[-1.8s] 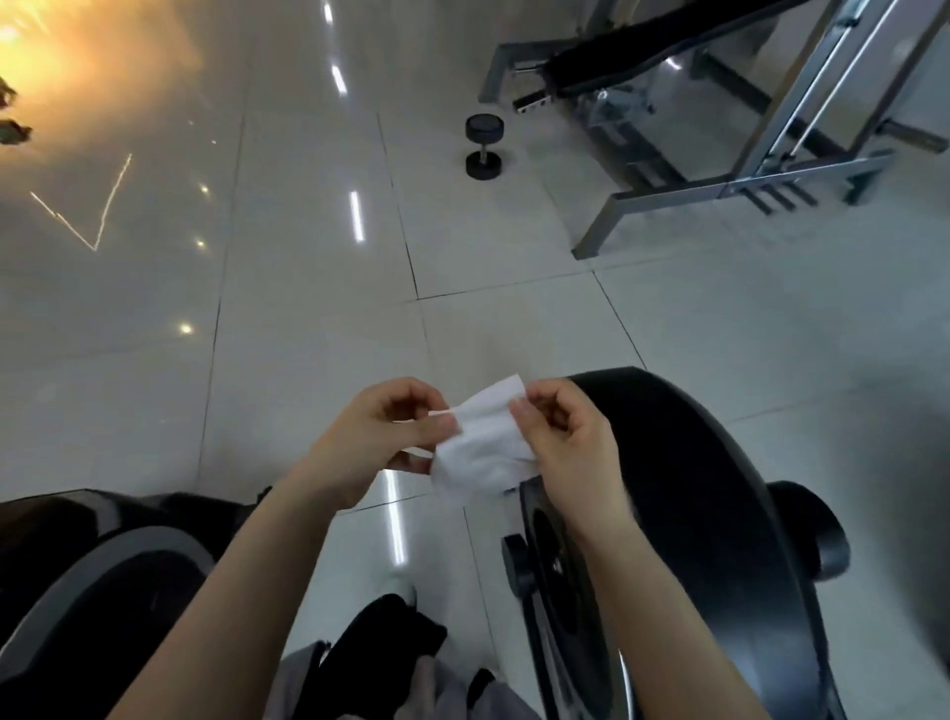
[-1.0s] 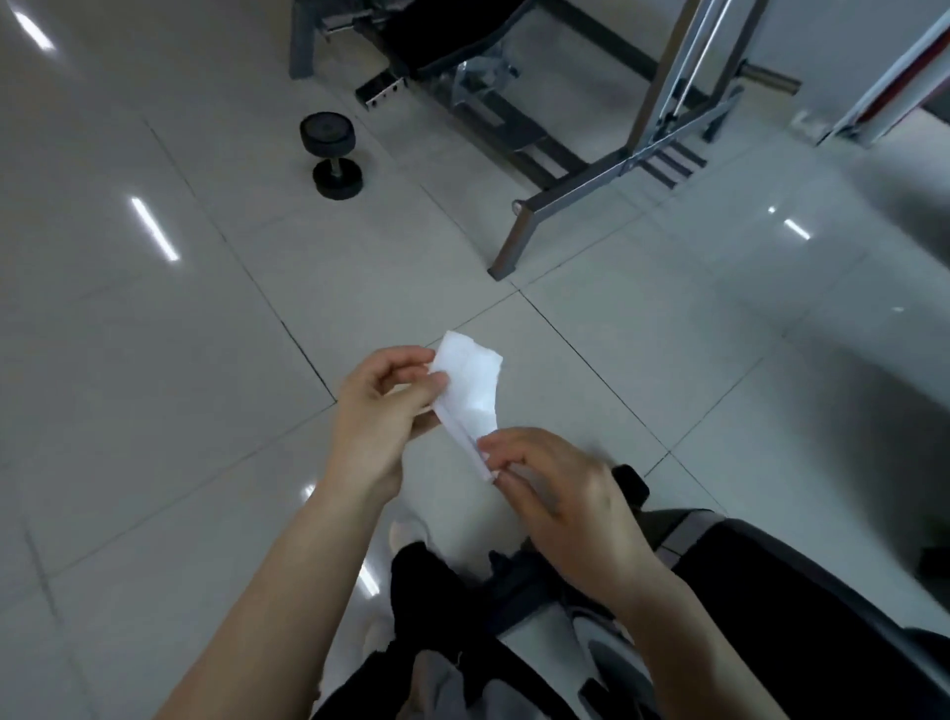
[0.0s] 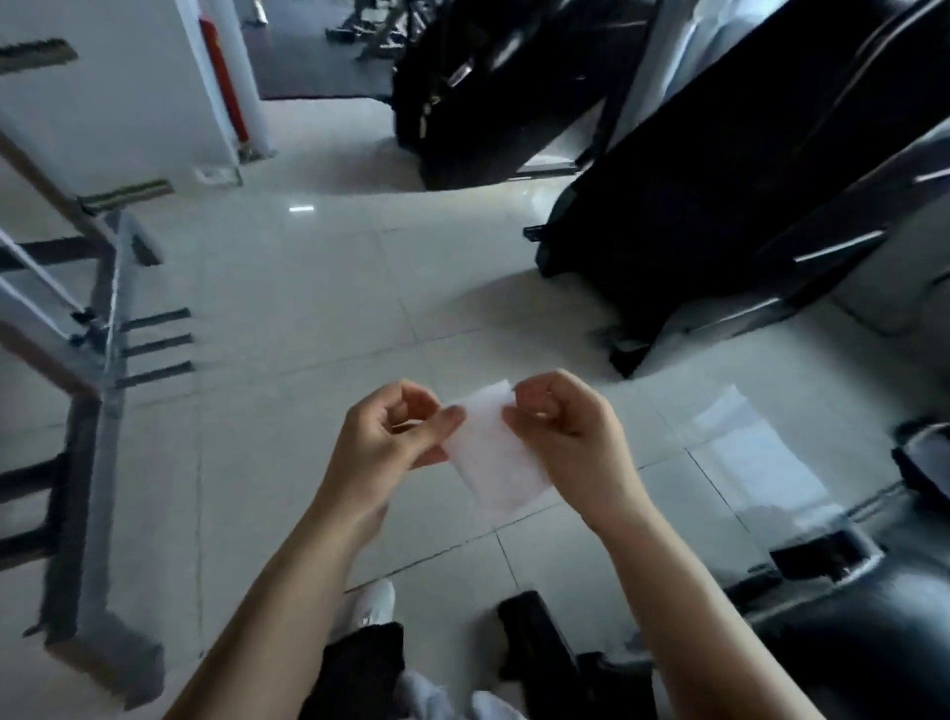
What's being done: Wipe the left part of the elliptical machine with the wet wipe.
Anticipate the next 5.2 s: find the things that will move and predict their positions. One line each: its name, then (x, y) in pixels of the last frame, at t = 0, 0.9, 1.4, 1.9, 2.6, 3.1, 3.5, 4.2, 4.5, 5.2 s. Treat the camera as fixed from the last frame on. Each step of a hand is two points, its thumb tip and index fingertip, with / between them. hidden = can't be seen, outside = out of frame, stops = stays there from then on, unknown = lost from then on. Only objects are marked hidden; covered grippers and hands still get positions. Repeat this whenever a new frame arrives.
white wet wipe: (494, 448) (894, 269) outside outside outside outside outside outside outside outside
left hand: (474, 415)/(444, 417) (899, 259)/(923, 238) outside outside outside outside outside outside outside outside
right hand: (509, 422)/(515, 413) (910, 263)/(897, 272) outside outside outside outside outside outside outside outside

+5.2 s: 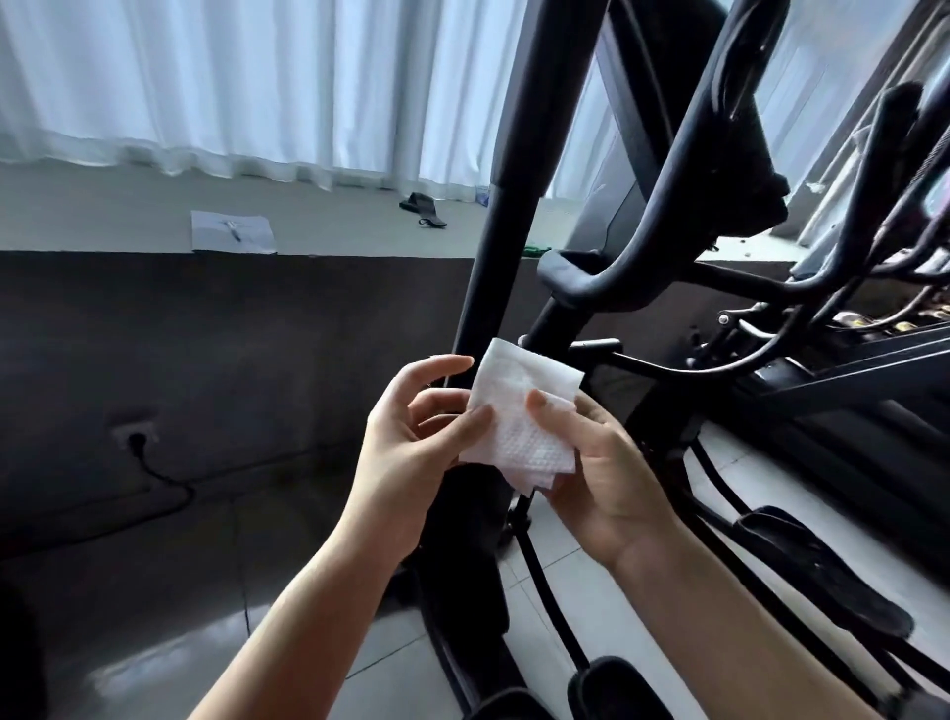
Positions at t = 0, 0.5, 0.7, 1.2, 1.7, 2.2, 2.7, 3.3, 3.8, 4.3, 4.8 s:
white wet wipe: (522, 411) (511, 240) (505, 232) (452, 355) (466, 305) (440, 365) (449, 367) (437, 456) (475, 208) (429, 454) (527, 430)
left hand: (502, 411)/(476, 366) (410, 358)/(407, 328) (385, 361)/(378, 337) (359, 398)/(368, 379) (338, 407)/(360, 396) (336, 415)/(369, 406) (337, 426)/(380, 412) (363, 391)/(406, 381) (328, 372)/(366, 350) (338, 416)/(369, 399) (433, 380)/(450, 359)
right hand: (529, 391)/(503, 377) (489, 254)/(510, 225) (484, 283)/(475, 226) (441, 389)/(439, 369) (484, 311)/(460, 317) (448, 404)/(426, 379) (473, 385)/(440, 374) (472, 460)/(459, 455) (475, 270)/(454, 247) (435, 479)/(444, 479) (568, 398)/(539, 416)

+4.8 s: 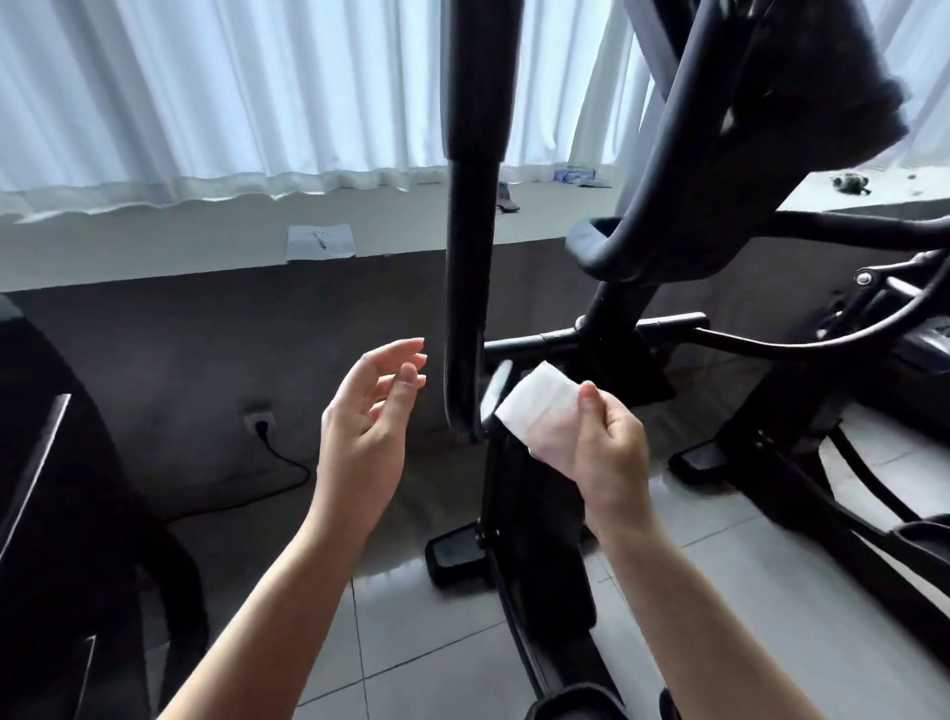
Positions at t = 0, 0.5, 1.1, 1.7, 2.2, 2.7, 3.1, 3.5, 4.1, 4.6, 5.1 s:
white wet wipe: (540, 416) (463, 332) (475, 276) (480, 410) (487, 392) (511, 398) (502, 373) (528, 390) (495, 378) (509, 432) (412, 506)
left hand: (410, 366)/(426, 343) (453, 341)/(447, 318) (455, 344)/(433, 317) (482, 384)/(454, 336) (479, 401)/(453, 345) (488, 406)/(452, 341) (482, 424)/(458, 348) (498, 417)/(472, 343) (503, 409)/(461, 342) (488, 420)/(455, 343) (397, 488)/(406, 502)
right hand: (586, 381)/(554, 401) (459, 362)/(476, 318) (466, 308)/(478, 269) (476, 433)/(479, 395) (500, 396)/(477, 392) (532, 384)/(485, 383) (511, 381)/(487, 377) (544, 382)/(505, 382) (505, 376)/(480, 387) (521, 413)/(473, 410) (429, 479)/(393, 487)

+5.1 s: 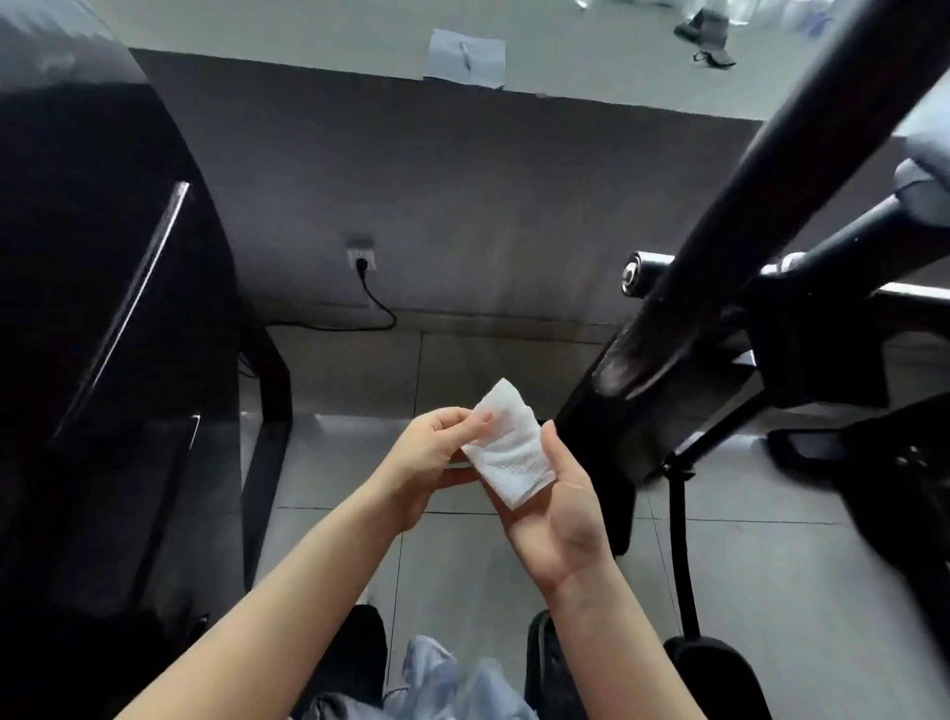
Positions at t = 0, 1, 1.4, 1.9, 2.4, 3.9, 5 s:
white wet wipe: (508, 442) (517, 229) (590, 217) (654, 318) (638, 324) (804, 145) (768, 147)
left hand: (495, 415)/(500, 431) (520, 200)/(535, 249) (614, 193)/(625, 209) (654, 324)/(657, 346) (594, 337)/(653, 347) (763, 156)/(941, 126) (802, 71)/(940, 136)
right hand: (538, 422)/(491, 412) (511, 242)/(513, 238) (564, 239)/(589, 247) (580, 268)/(591, 291) (571, 286)/(586, 314) outside unknown

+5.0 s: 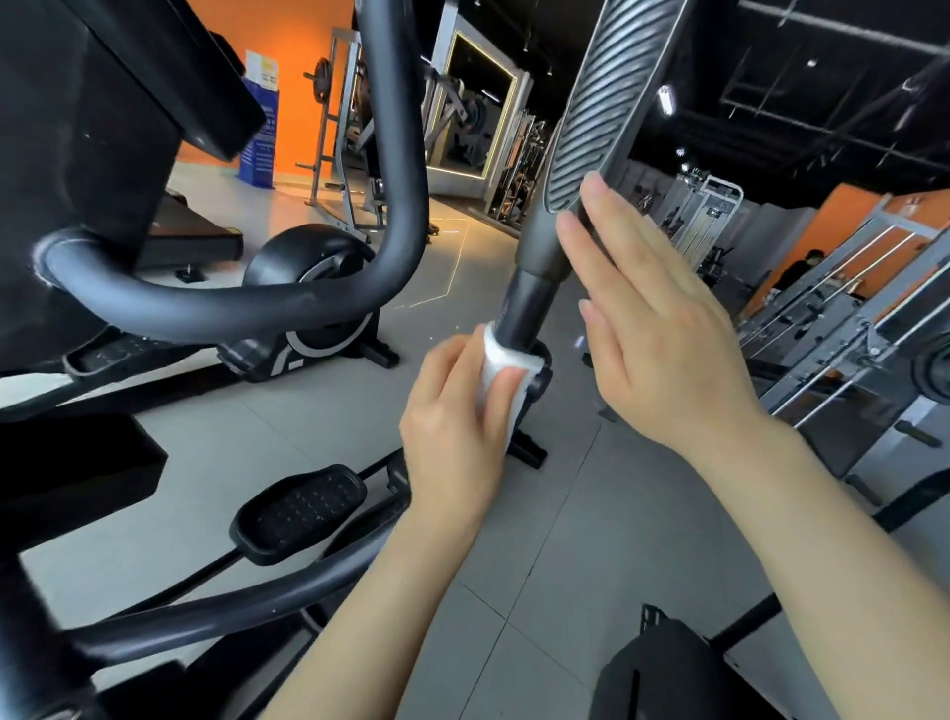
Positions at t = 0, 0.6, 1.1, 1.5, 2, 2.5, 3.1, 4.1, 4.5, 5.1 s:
white wet wipe: (506, 373) (482, 444) (497, 386) (479, 434) (449, 490) (223, 611) (330, 578) (376, 548) (219, 621) (463, 468)
left hand: (511, 353)/(484, 326) (484, 417)/(458, 387) (506, 382)/(480, 371) (489, 429)/(466, 405) (449, 492)/(433, 467) (254, 611)/(242, 581) (343, 570)/(332, 541) (382, 550)/(365, 518) (293, 609)/(244, 578) (495, 490)/(444, 441)
right hand: (603, 285)/(579, 206) (584, 296)/(576, 213) (588, 306)/(577, 222) (549, 348)/(540, 275) (518, 417)/(477, 365) (486, 512)/(456, 472) (458, 510)/(429, 474) (450, 514)/(420, 483) (450, 515)/(416, 486) (521, 440)/(493, 400)

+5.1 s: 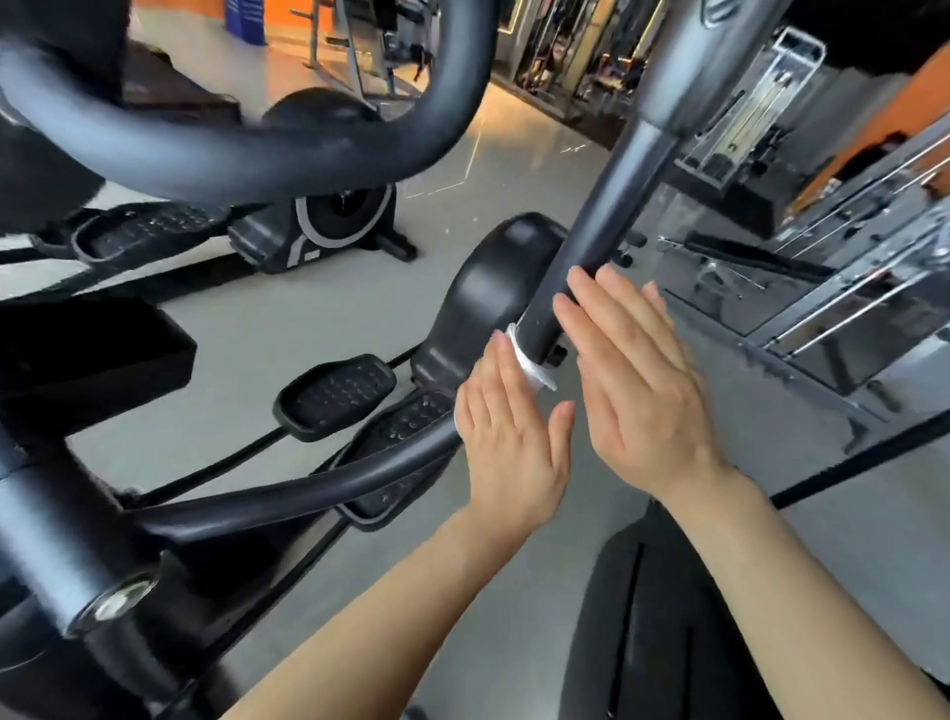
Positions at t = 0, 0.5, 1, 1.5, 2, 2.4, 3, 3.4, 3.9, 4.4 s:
white wet wipe: (522, 365) (609, 227) (552, 330) (437, 431) (439, 437) (558, 291) (586, 210) (530, 314) (517, 339) (256, 479)
left hand: (560, 389)/(500, 335) (621, 267)/(579, 189) (527, 365)/(524, 292) (429, 421)/(455, 362) (407, 410)/(396, 396) (537, 245)/(534, 158) (464, 247)/(488, 169) (364, 438)/(373, 398) (344, 464)/(359, 422) (140, 527)/(151, 469)
right hand: (598, 335)/(569, 287) (702, 233)/(679, 154) (674, 286)/(668, 208) (496, 409)/(492, 335) (496, 411)/(486, 418) (635, 270)/(630, 282) (606, 223)/(572, 178) (514, 345)/(519, 311) (519, 364)/(513, 338) (261, 475)/(262, 487)

